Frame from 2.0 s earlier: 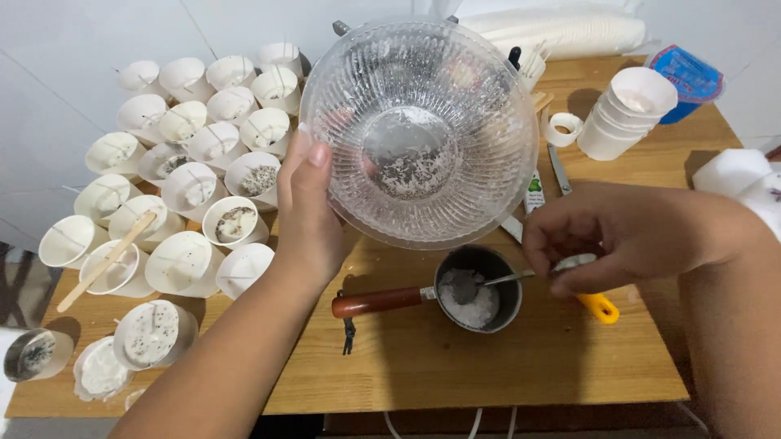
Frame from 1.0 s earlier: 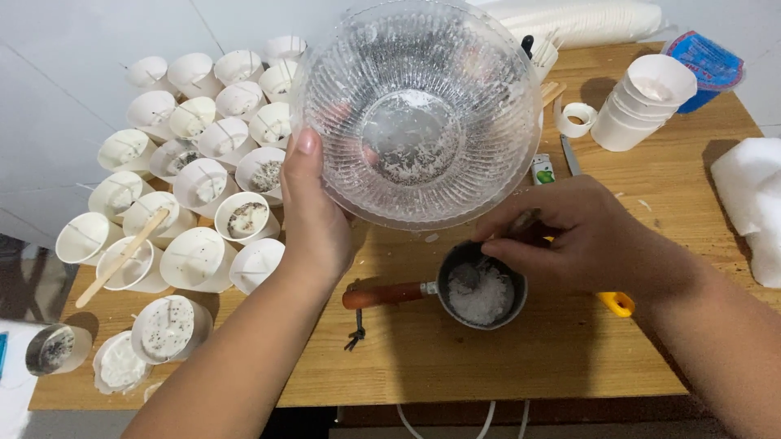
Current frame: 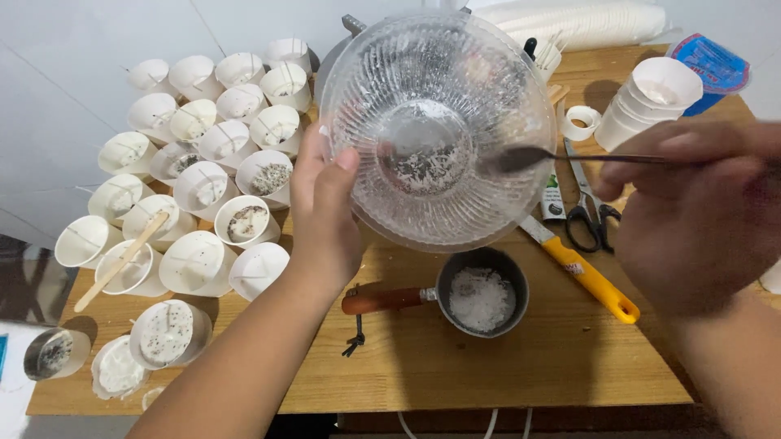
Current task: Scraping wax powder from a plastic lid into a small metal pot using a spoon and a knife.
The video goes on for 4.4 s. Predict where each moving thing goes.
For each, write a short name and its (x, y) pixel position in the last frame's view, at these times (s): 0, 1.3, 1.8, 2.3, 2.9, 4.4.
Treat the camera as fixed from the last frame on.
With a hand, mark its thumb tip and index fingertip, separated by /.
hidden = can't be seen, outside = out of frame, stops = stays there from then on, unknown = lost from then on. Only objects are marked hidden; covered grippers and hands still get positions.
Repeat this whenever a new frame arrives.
clear ribbed plastic bowl-shaped lid: (437, 132) (444, 134) (448, 144) (474, 166) (464, 164) (472, 169)
metal spoon: (586, 157) (516, 192) (511, 171) (494, 162) (480, 219) (476, 178)
left hand: (350, 153)/(354, 99) (355, 154)/(377, 106) (348, 156)/(372, 88) (371, 176)/(414, 120) (370, 174)/(408, 114) (372, 167)/(413, 129)
right hand: (744, 166)/(680, 154) (574, 209)/(541, 201) (579, 201)/(539, 179) (546, 195)/(513, 176) (532, 236)/(493, 232) (535, 215)/(488, 195)

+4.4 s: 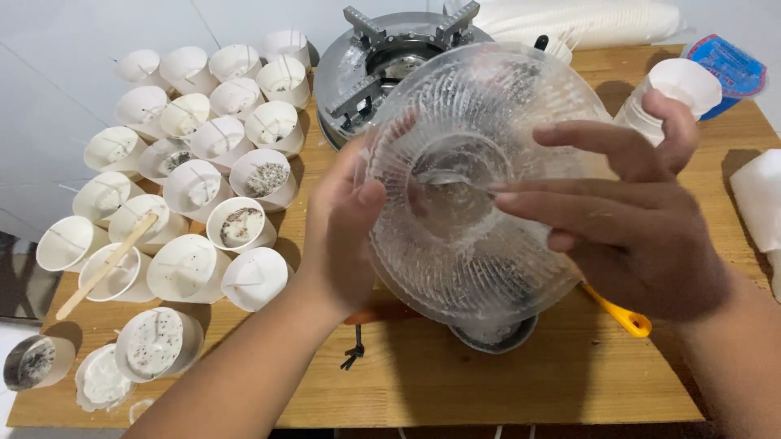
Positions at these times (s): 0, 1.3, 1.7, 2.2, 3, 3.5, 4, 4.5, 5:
clear ribbed plastic bowl-shaped lid: (488, 180) (464, 176) (456, 166) (467, 179) (479, 191) (477, 190) (464, 175) (464, 187) (459, 180)
metal spoon: (491, 189) (528, 177) (536, 196) (523, 180) (498, 219) (495, 236) (551, 189) (506, 241) (526, 214)
left hand: (381, 179)/(422, 134) (386, 198)/(403, 112) (364, 191)/(388, 84) (371, 202)/(399, 110) (372, 198)/(419, 104) (374, 201)/(416, 102) (354, 215)/(383, 97) (353, 225)/(384, 95) (346, 221)/(373, 92)
right hand: (555, 231)/(503, 207) (561, 199)/(531, 201) (590, 232)/(540, 215) (588, 209)/(544, 190) (569, 239)/(515, 229) (557, 246)/(508, 249) (600, 218)/(561, 214) (547, 275)/(509, 264) (586, 248)/(538, 234)

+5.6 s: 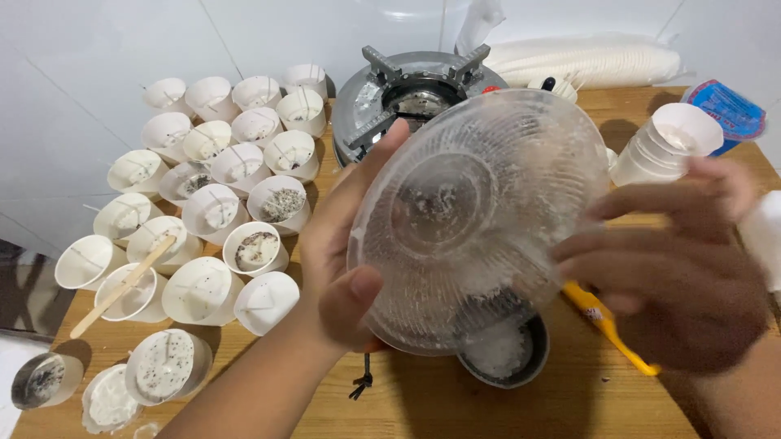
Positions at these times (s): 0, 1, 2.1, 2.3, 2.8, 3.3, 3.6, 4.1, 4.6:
clear ribbed plastic bowl-shaped lid: (477, 222) (448, 198) (432, 188) (417, 174) (429, 177) (454, 201) (441, 189) (441, 194) (431, 194)
metal spoon: (549, 250) (568, 259) (572, 250) (533, 310) (555, 297) (551, 238) (534, 279) (522, 276) (534, 269)
left hand: (371, 268)/(395, 132) (342, 243)/(423, 93) (359, 193)/(378, 103) (339, 191)/(347, 100) (342, 195)/(352, 112) (352, 234)/(380, 122) (344, 227)/(367, 107) (348, 233)/(397, 99) (324, 202)/(356, 130)
right hand: (620, 293)/(563, 280) (611, 263)/(575, 284) (609, 204)/(600, 249) (578, 294)/(550, 318) (614, 289)/(586, 312) (602, 263)/(567, 250) (586, 319)/(545, 298) (570, 313)/(537, 295) (573, 323)/(550, 303)

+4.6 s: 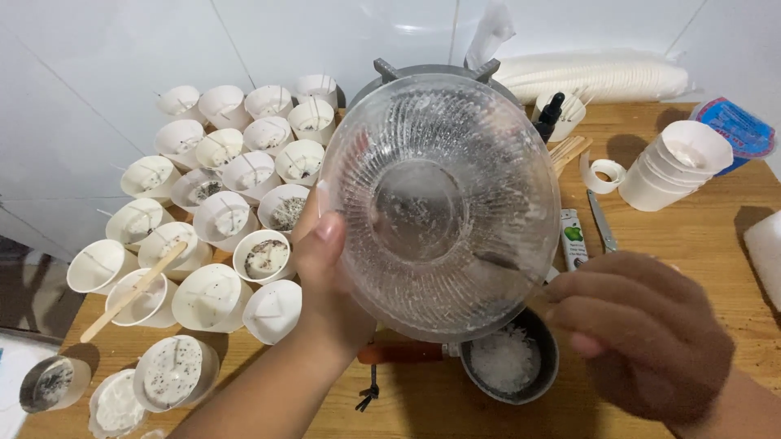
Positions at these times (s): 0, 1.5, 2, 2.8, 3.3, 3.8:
clear ribbed plastic bowl-shaped lid: (439, 207) (440, 220) (441, 211) (436, 205) (453, 219) hidden
metal spoon: (539, 283) (536, 266) (582, 264) (586, 304) (561, 280) (542, 314)
left hand: (335, 215)/(365, 143) (347, 186)/(356, 160) (361, 210)/(391, 128) (339, 225)/(362, 135) (351, 261)/(458, 145) unknown
right hand: (579, 338)/(556, 317) (552, 231)/(550, 279) (636, 218)/(611, 262) (652, 292)/(615, 329) (609, 333)/(575, 304) (575, 365)/(553, 331)

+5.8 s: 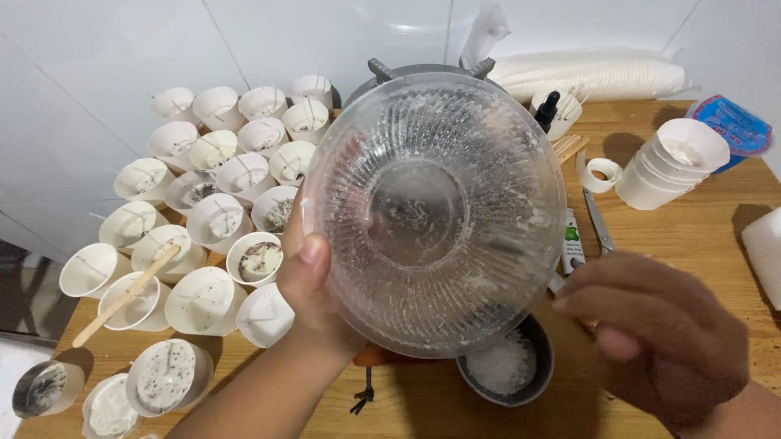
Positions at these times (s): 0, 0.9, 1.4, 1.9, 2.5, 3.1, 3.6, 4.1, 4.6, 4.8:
clear ribbed plastic bowl-shaped lid: (434, 215) (437, 228) (430, 214) (409, 193) (410, 191) (428, 202) (439, 205) (393, 167) (424, 175) (485, 241)
metal spoon: (549, 299) (527, 280) (564, 280) (557, 321) (561, 308) (578, 270) (545, 207) (462, 133) (462, 161) (519, 233)
small metal pot with wooden handle: (503, 361) (503, 361) (503, 361) (503, 361) (503, 361) (503, 361) (503, 361) (503, 361) (611, 367) (729, 389)
left hand: (329, 242)/(391, 115) (346, 193)/(388, 168) (348, 205)/(365, 137) (319, 195)/(341, 125) (314, 197)/(341, 121) (333, 201)/(360, 139) (317, 186)/(375, 157) (265, 170)/(325, 132) (310, 163)/(379, 147) (381, 181)/(448, 192)
right hand: (605, 334)/(564, 302) (546, 244)/(537, 291) (608, 234)/(583, 284) (609, 315)/(579, 342) (604, 290)/(605, 330) (642, 220)/(611, 264) (619, 206)/(603, 168) (516, 325)/(509, 321) (597, 313)/(583, 315) (676, 312)/(662, 316)

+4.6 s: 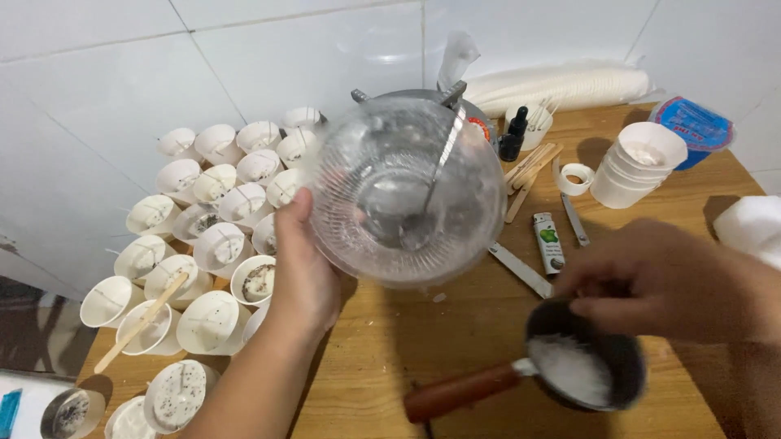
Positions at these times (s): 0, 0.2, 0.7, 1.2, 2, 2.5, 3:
clear ribbed plastic bowl-shaped lid: (403, 193) (461, 249) (510, 337) (500, 339) stops
metal spoon: (437, 178) (491, 238) (527, 338) stops
small metal pot with wooden handle: (581, 355) (676, 363) (571, 259) (532, 258) (466, 275) (466, 276) (447, 254)
left hand: (299, 190)/(360, 171) (361, 202)/(423, 207) (443, 261)/(463, 268) (364, 237)/(414, 192) (362, 211)/(382, 220) (345, 224)/(361, 224) (322, 202)/(344, 208)
right hand: (575, 308)/(564, 311) (642, 301)/(631, 306) (592, 229)/(575, 227) (555, 237)/(545, 229) (582, 201)/(572, 202) (558, 313)/(549, 281) (542, 272)/(545, 267)

